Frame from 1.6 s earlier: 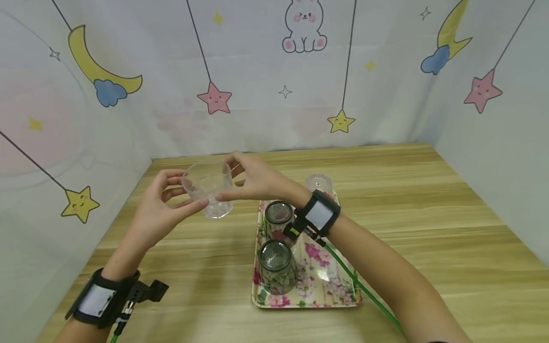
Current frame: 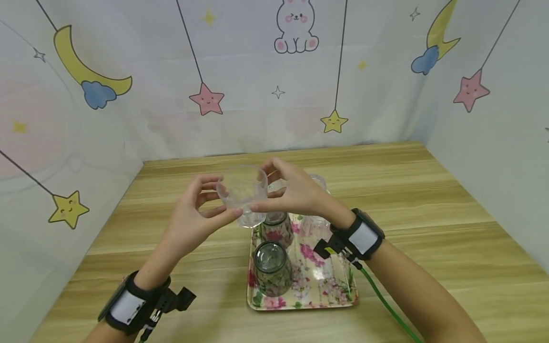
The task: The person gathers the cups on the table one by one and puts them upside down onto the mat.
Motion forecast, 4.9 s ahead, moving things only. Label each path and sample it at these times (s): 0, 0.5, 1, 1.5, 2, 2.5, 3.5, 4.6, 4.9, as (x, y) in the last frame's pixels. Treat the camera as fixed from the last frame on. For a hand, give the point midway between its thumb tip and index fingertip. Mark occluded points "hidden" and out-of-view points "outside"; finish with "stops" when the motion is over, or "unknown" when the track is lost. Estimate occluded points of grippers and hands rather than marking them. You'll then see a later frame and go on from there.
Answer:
clear plastic cup: (244, 195) (259, 196) (273, 201) (282, 206) (287, 209) (291, 210) (288, 202) (290, 198) (292, 195)
left hand: (228, 194) (241, 195) (256, 200) (266, 205) (272, 208) (273, 208) (282, 213) (278, 211) (273, 208)
right hand: (252, 190) (266, 193) (279, 198) (289, 203) (294, 207) (296, 204) (294, 196) (299, 192) (303, 192)

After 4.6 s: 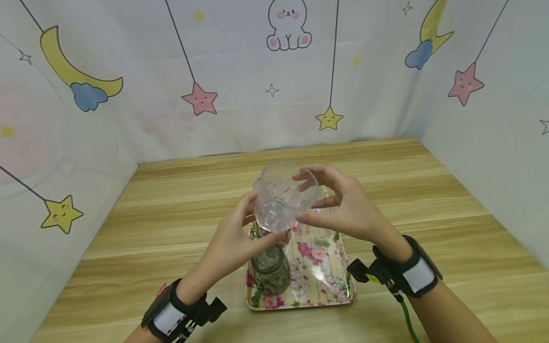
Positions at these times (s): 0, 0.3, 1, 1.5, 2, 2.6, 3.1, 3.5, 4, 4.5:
clear plastic cup: (284, 197) (286, 194) (286, 197) (286, 201) (287, 205) (289, 210) (291, 214) (294, 216) (295, 220) (296, 226)
left hand: (272, 211) (267, 208) (259, 207) (257, 209) (257, 211) (257, 215) (258, 216) (260, 217) (262, 218) (264, 221)
right hand: (293, 192) (297, 192) (301, 200) (304, 206) (305, 212) (305, 221) (302, 224) (302, 228) (300, 234) (297, 238)

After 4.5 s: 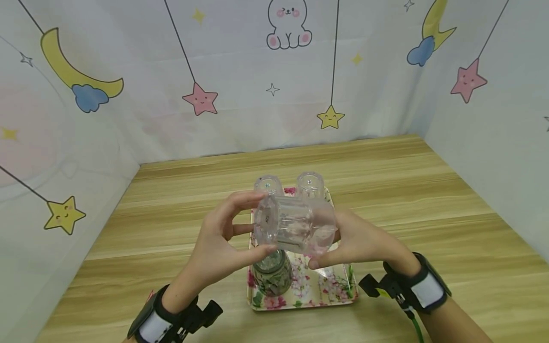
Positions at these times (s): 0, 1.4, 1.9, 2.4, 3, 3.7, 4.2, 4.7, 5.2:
clear plastic cup: (297, 226) (297, 238) (298, 242) (297, 236) (294, 226) (293, 217) (292, 217) (296, 219) (306, 225)
left hand: (265, 221) (271, 229) (274, 231) (274, 228) (270, 215) (274, 217) (273, 219) (277, 221) (290, 226)
right hand: (298, 238) (285, 237) (283, 236) (284, 233) (290, 222) (293, 216) (291, 215) (297, 212) (302, 218)

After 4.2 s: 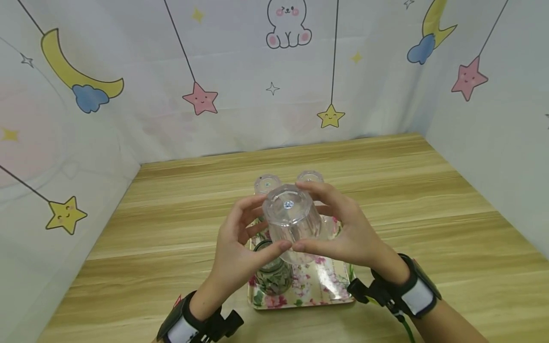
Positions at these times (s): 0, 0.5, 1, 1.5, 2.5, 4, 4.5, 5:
clear plastic cup: (292, 216) (296, 218) (306, 224) (310, 227) (314, 234) (317, 239) (319, 240) (320, 242)
left hand: (273, 218) (277, 220) (290, 225) (294, 227) (300, 231) (304, 234) (306, 236) (308, 236)
right hand: (291, 214) (297, 211) (302, 217) (306, 219) (310, 223) (314, 227) stops

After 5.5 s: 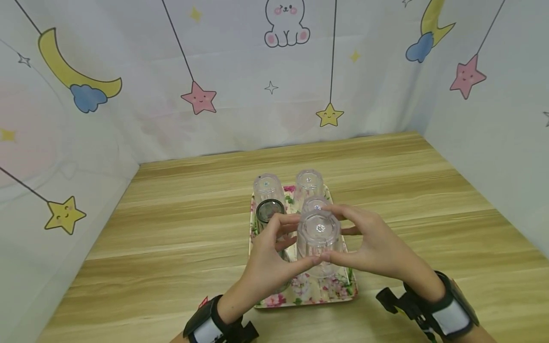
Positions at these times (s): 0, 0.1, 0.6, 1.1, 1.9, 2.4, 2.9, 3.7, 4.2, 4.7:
clear plastic cup: (319, 242) (319, 242) (321, 243) (321, 245) (323, 248) (324, 250) (324, 252) (324, 254) stops
left hand: (306, 237) (307, 237) (308, 238) (307, 240) (310, 243) (312, 245) (313, 247) (313, 251) stops
right hand: (316, 229) (316, 229) (317, 231) (317, 233) (318, 236) (319, 239) (319, 241) (320, 242) stops

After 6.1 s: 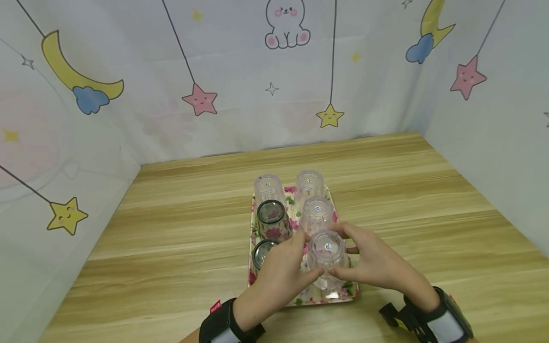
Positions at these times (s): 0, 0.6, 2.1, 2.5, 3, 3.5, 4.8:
left hand: (312, 254) (311, 257) (312, 260) (312, 260) (313, 261) (313, 261) (307, 236)
right hand: (322, 248) (323, 250) (324, 250) (324, 250) (324, 251) (325, 251) (329, 227)

